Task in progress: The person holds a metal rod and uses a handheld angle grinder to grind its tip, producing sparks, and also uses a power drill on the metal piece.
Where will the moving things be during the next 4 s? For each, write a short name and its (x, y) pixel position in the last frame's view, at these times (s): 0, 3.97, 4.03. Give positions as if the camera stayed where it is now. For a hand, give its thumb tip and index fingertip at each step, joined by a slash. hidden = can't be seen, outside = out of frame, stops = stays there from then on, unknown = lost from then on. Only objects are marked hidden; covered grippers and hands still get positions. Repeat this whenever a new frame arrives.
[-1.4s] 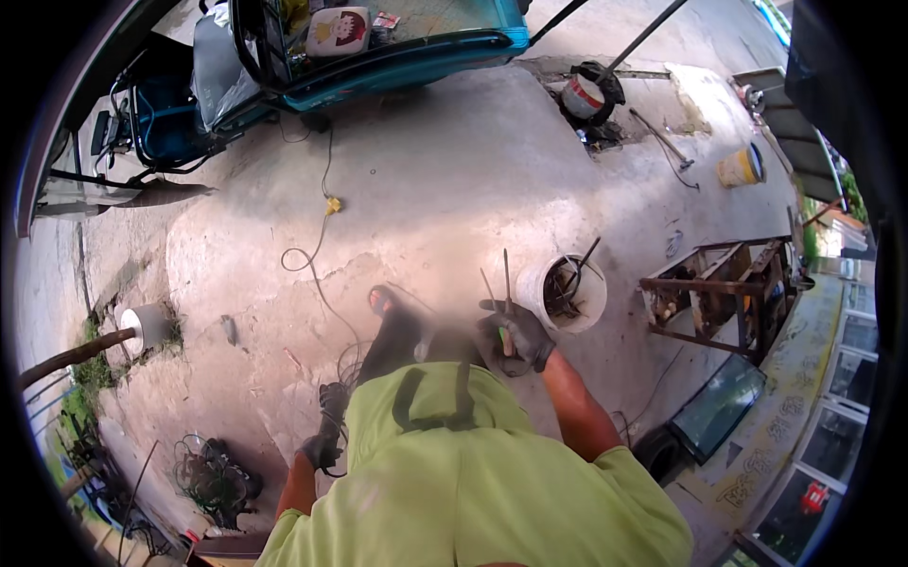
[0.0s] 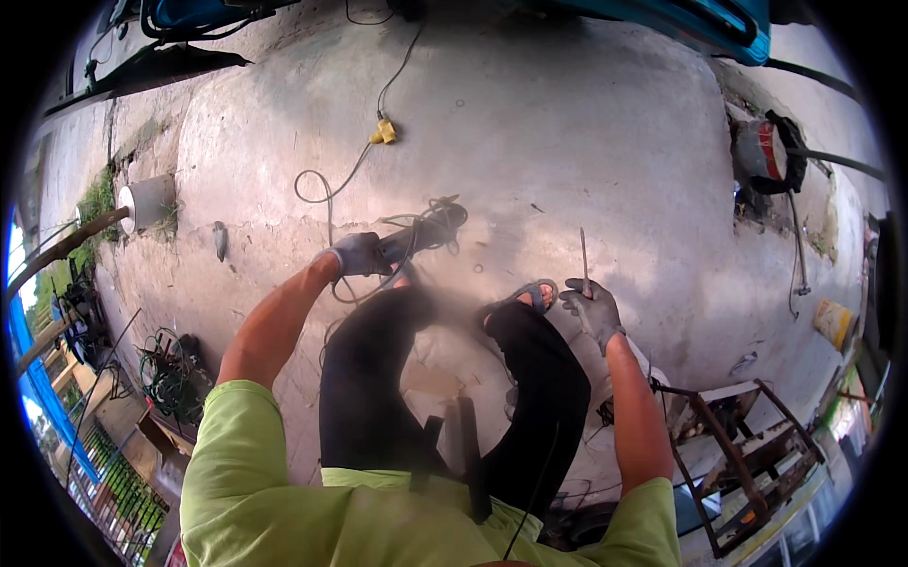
dark gray angle grinder: (418, 235) (355, 235) (355, 235)
screwdriver with red-brown handle: (585, 272) (433, 203) (431, 199)
yellow extension socket: (383, 133) (417, 196) (417, 195)
left hand: (389, 272)/(377, 259) (420, 185)/(428, 175) (421, 186)/(427, 174)
right hand: (572, 296)/(568, 284) (421, 191)/(414, 194) (420, 190)/(414, 193)

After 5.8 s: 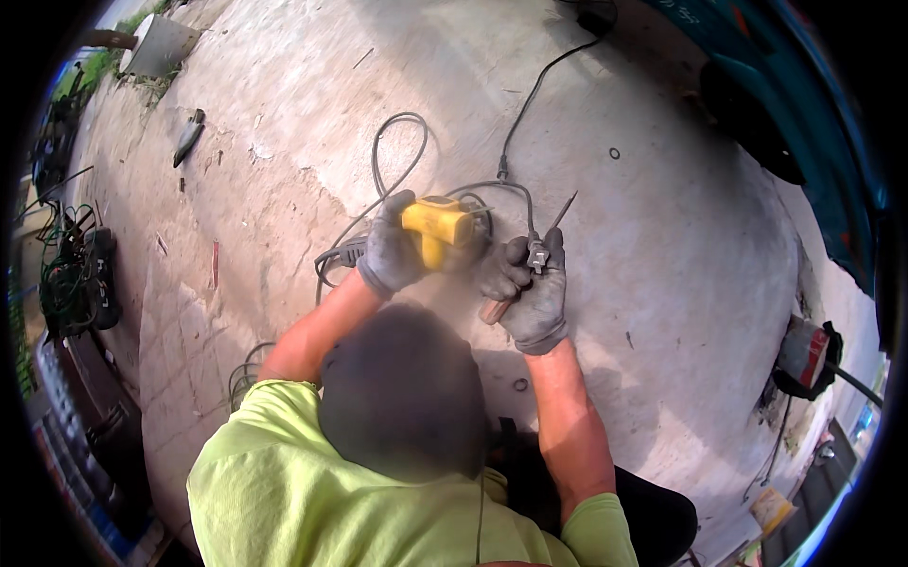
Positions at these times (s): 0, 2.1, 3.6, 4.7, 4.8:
dark gray angle grinder: (474, 231) (474, 231) (391, 198) (428, 219) (430, 220)
screwdriver with red-brown handle: (528, 264) (623, 244) (576, 281) (623, 261) (623, 263)
yellow extension socket: (436, 227) (459, 342) stops
left hand: (401, 190)/(460, 203) (467, 266)/(464, 243) (398, 252)/(402, 196) (424, 262)/(462, 221) (420, 263)/(459, 223)
right hand: (561, 231)/(520, 251) (619, 217)/(592, 213) (555, 274)/(552, 287) (609, 231)/(595, 225) (606, 234)/(594, 228)

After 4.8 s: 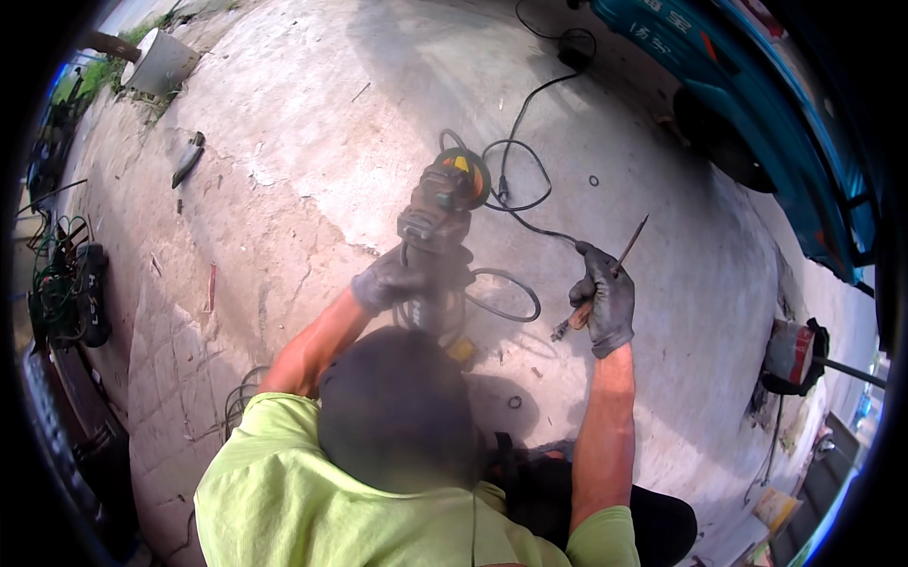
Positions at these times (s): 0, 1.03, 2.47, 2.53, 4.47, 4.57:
dark gray angle grinder: (436, 241) (475, 256) (507, 253) (514, 256) (582, 324) (582, 322)
screwdriver with red-brown handle: (607, 278) (546, 173) (537, 275) (540, 278) (603, 332) (600, 329)
left hand: (424, 282)/(456, 247) (461, 317)/(481, 275) (490, 294)/(504, 248) (496, 296)/(512, 246) (518, 238)/(530, 222) (509, 235)/(518, 225)
right hand: (591, 252)/(579, 249) (515, 195)/(520, 193) (516, 263)/(514, 256) (521, 260)/(522, 248) (600, 308)/(594, 320) (592, 303)/(594, 322)

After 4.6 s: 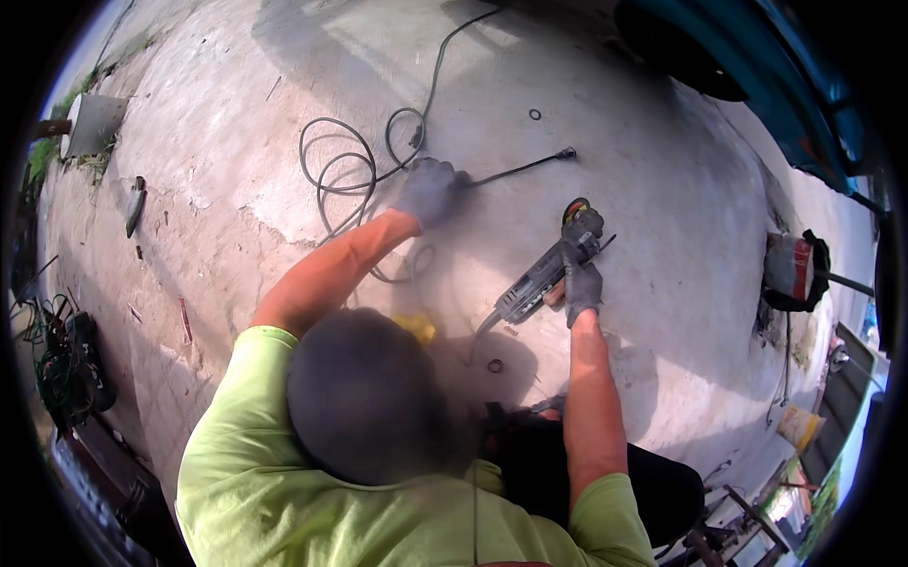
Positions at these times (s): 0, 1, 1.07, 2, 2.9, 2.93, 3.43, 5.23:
dark gray angle grinder: (550, 269) (525, 287) (525, 287) (525, 287) (525, 287) (525, 287) (525, 287) (503, 206)
screwdriver with red-brown handle: (576, 272) (548, 191) (551, 188) (586, 191) (435, 232) (435, 232) (435, 245) (507, 264)
yellow extension socket: (414, 329) (414, 329) (414, 329) hidden (351, 216) (355, 217) (372, 225) (332, 191)
left hand: (454, 192)/(463, 179) (447, 296)/(460, 286) (447, 297)/(460, 286) (423, 338)/(451, 314) (322, 187)/(380, 199) (321, 188)/(380, 201) (338, 192)/(387, 210) (446, 253)/(447, 235)
right hand: (561, 247)/(569, 265) (544, 156)/(514, 146) (553, 153)/(518, 143) (587, 150)/(557, 138) (405, 248)/(411, 267) (405, 249)/(411, 267) (408, 244)/(406, 271) (492, 236)/(487, 242)

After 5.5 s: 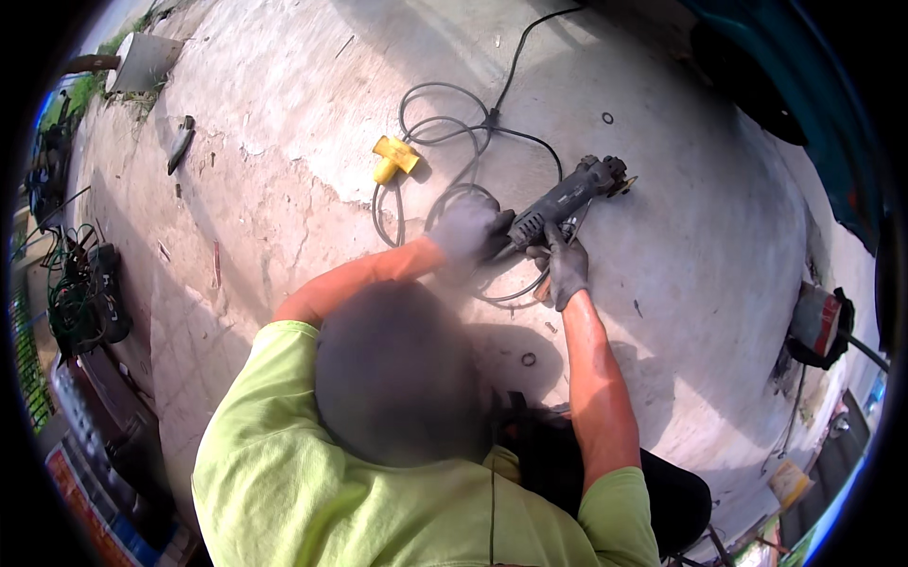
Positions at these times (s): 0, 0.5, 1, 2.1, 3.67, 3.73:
screwdriver with red-brown handle: (559, 255) (557, 267) (556, 268) (589, 252) (527, 257) (536, 256)
yellow extension socket: (393, 157) (393, 157) (393, 157) (393, 154) (469, 198) (462, 194)
left hand: (504, 236)/(507, 219) (521, 226)/(524, 224) (523, 223)/(529, 218) (399, 169)/(375, 145) (460, 224)/(459, 176) (449, 220)/(449, 175)
right hand: (547, 223)/(542, 231) (557, 209)/(546, 222) (557, 206)/(544, 214) (566, 242)/(570, 243) (512, 223)/(500, 241) (527, 226)/(512, 244)

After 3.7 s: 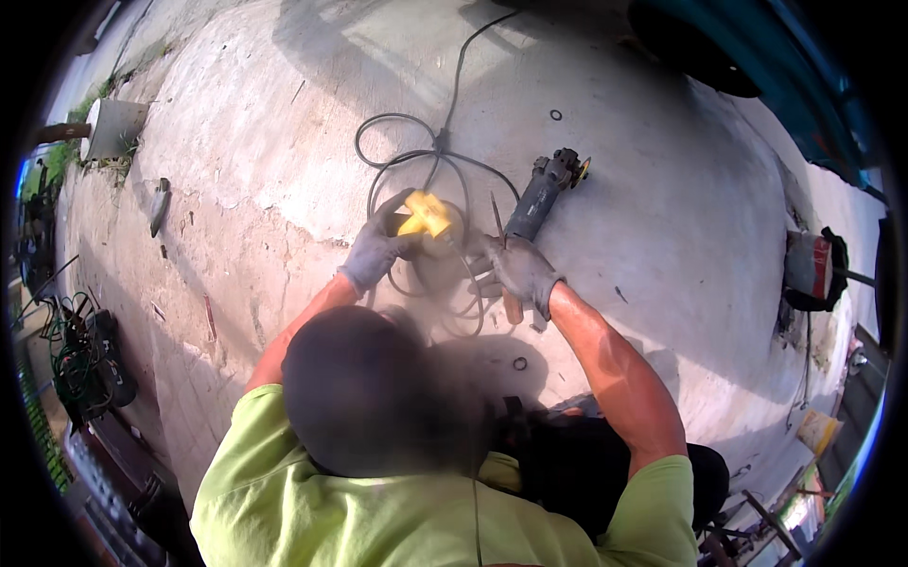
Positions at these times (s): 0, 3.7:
dark gray angle grinder: (541, 198) (639, 235)
screwdriver with red-brown handle: (505, 262) (694, 249)
left hand: (416, 243)/(410, 200) (646, 239)/(632, 224)
right hand: (489, 235)/(481, 255) (694, 253)/(683, 252)

